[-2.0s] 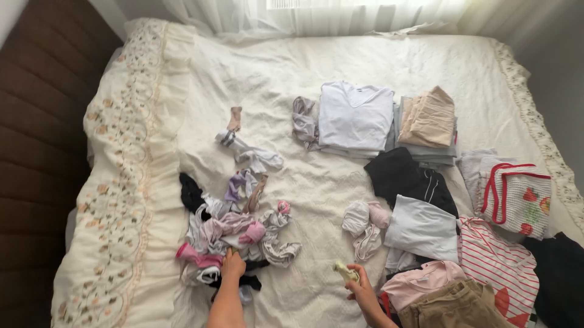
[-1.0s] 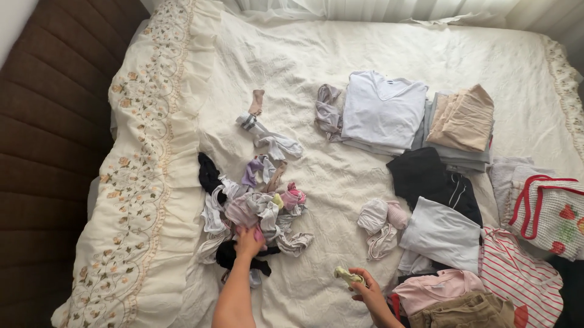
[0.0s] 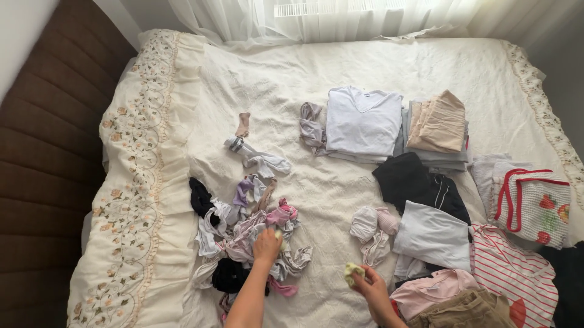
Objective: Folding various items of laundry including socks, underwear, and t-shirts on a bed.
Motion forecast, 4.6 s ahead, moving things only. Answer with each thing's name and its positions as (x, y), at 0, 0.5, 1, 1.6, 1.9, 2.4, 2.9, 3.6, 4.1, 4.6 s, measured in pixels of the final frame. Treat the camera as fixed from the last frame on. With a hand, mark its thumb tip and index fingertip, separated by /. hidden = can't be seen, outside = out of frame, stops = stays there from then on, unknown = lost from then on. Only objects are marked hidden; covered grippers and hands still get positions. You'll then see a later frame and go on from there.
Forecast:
yellow-green sock: (353, 273) (337, 243) (358, 261) (361, 288) (356, 282) (354, 284) (354, 286) (353, 267) (342, 292) (351, 272)
yellow-green sock: (277, 234) (316, 238) (332, 260) (345, 286) (343, 287) (362, 258) (342, 272) (354, 260) (345, 299) (352, 274)
left hand: (282, 244)/(274, 239) (317, 243)/(306, 227) (328, 271)/(318, 249) (327, 286)/(327, 269) (325, 286)/(329, 269) (321, 287)/(308, 268) (336, 283)/(341, 276) (347, 296)/(353, 289) (325, 286)/(340, 287) (340, 281)/(341, 278)
right hand: (356, 274)/(354, 267) (338, 251)/(342, 244) (362, 269)/(359, 260) (360, 307)/(364, 303) (362, 293)/(364, 289) (365, 296)/(368, 289) (366, 299)/(367, 297) (365, 275)/(369, 274) (361, 289)/(352, 292) (353, 281)/(355, 265)

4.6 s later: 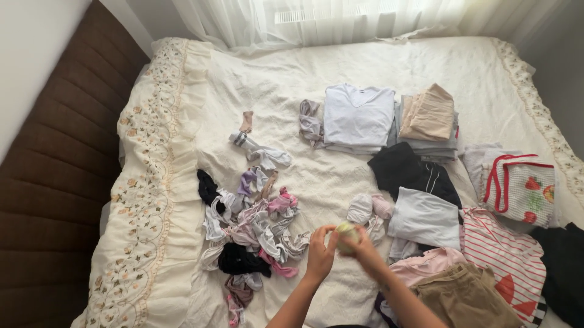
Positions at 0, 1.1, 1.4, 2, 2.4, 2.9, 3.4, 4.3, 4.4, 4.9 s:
yellow-green sock: (347, 237) (394, 192) stops
yellow-green sock: (347, 237) (394, 192) stops
bright pink sock: (285, 200) (285, 200) (281, 199) (304, 201) (262, 192) (301, 213) (316, 222) (316, 223) (321, 218) (332, 215)
light pink sock: hidden (273, 195) (270, 201) (314, 207) (345, 210) (279, 209) stops
left hand: (332, 231)/(333, 231) (282, 210)/(281, 199) (283, 202)/(282, 196) (300, 203)/(301, 200) (247, 195)/(249, 195) (297, 218)/(298, 217) (295, 222)/(296, 225) (310, 218)/(304, 207) (316, 224)/(309, 219) (293, 232)/(291, 227)
right hand: (345, 236)/(348, 226) (349, 260)/(347, 253) (350, 268)/(349, 262) (315, 205)/(319, 187) (353, 204)/(353, 205) (305, 214)/(306, 202) (342, 201)/(333, 207) (321, 229)/(329, 229) (335, 219)/(340, 222) (364, 199)/(360, 195)

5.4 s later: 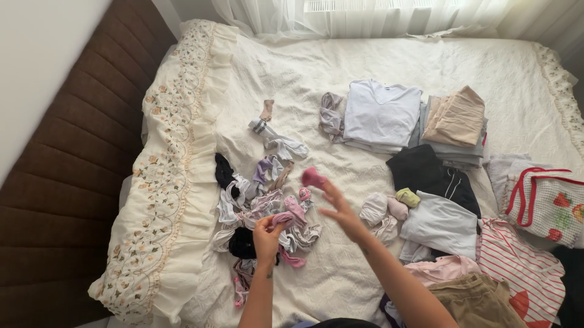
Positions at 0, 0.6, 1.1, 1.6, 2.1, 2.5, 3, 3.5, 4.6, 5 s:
light pink sock: (283, 219) (310, 230) (325, 228) (335, 232) (321, 227) (320, 229) (316, 230) (322, 227) (315, 223) (320, 226)
left hand: (283, 221)/(279, 215) (297, 222)/(306, 221) (305, 225)/(309, 223) (331, 236)/(325, 235) (305, 226)/(308, 221) (307, 223)/(307, 220) (294, 215)/(301, 215) (308, 218)/(299, 214) (283, 216)/(290, 214) (286, 212)/(289, 216)
right hand: (323, 204)/(327, 181) (321, 223)/(317, 223) (333, 219)/(325, 221) (347, 217)/(341, 222) (326, 226)/(322, 217) (327, 225)/(320, 217) (329, 215)/(321, 213) (322, 211)/(318, 218) (335, 217)/(330, 212) (354, 220)/(350, 217)

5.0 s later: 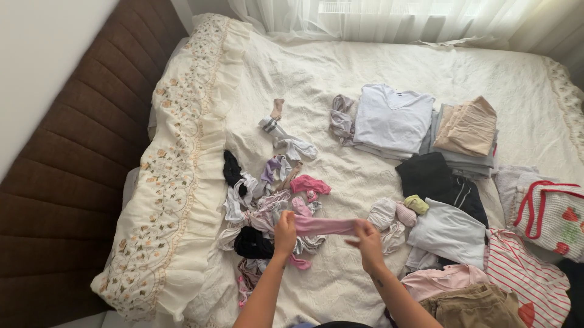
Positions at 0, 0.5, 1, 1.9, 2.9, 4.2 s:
light pink sock: (325, 226) (296, 219) stops
white camisole: (236, 200) (237, 194) (245, 193) (364, 221) (329, 280) (406, 285)
left hand: (292, 211)/(294, 215) (244, 218)/(243, 217) (232, 183)/(229, 180) (251, 191)/(263, 176) (346, 278)/(348, 272) (328, 238)/(327, 234)
right hand: (361, 222)/(356, 219) (366, 257)/(365, 251) (358, 249)/(353, 247) (440, 191)/(445, 184) outside (477, 254)/(470, 238)

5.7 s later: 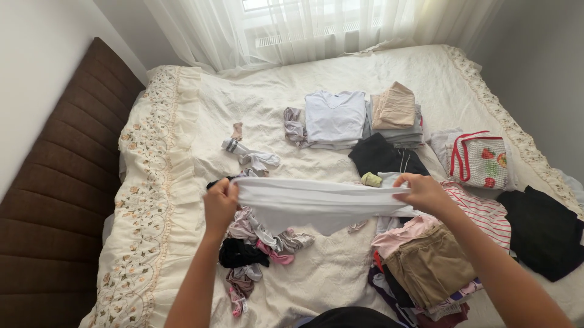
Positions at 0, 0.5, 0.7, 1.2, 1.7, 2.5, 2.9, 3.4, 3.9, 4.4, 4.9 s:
white camisole: (319, 202) (320, 166) (327, 250) (316, 228) (323, 220) (336, 206) (344, 204) (337, 227) (335, 160) (339, 228) (389, 193)
left hand: (234, 181)/(232, 196) (230, 185)/(243, 167) (244, 251)/(248, 250) (274, 202)/(289, 204) (268, 220)/(275, 212) (268, 209)/(271, 199) (234, 192)/(237, 196) (213, 227)/(236, 198) (330, 194)/(321, 179) (334, 211)/(337, 203) (308, 227)/(309, 226)
right hand: (393, 193)/(397, 186) (423, 167)/(405, 151) (415, 231)/(403, 230) (399, 206)/(354, 221) (413, 196)/(387, 200) (420, 189)/(406, 181) (467, 181)/(454, 191) (480, 198)/(453, 187) (345, 204)/(345, 188) (348, 225)/(353, 206) (387, 179)/(389, 182)

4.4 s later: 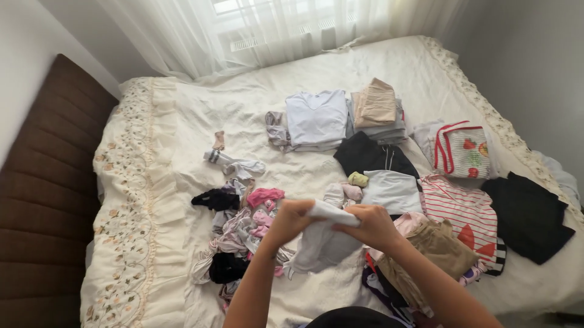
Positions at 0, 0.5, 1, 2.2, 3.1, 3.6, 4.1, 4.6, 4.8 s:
white camisole: (327, 235) (377, 191) (392, 193) (400, 192) stops
black sock: (225, 267) (225, 267) (225, 267) (229, 248) (329, 223) (329, 228) (328, 204) (307, 204) (308, 212)
black sock: (244, 271) (244, 271) (244, 271) (244, 271) (244, 271) (244, 268) (237, 267) (284, 226) (297, 215)
left hand: (320, 218)/(323, 210) (297, 234)/(298, 233) (300, 264)/(299, 264) (239, 243)/(233, 247) (313, 251)/(314, 255) (246, 262)/(236, 265) (223, 257)/(220, 264) (269, 214)/(268, 199) (293, 208)/(295, 191)
right hand: (335, 233)/(339, 213) (373, 178)/(376, 181) (396, 208)/(403, 192) (327, 270)/(325, 264) (355, 182)/(356, 180) (345, 225)/(345, 220) (352, 190)/(338, 190) (307, 193)/(304, 190) (301, 205)/(305, 176)

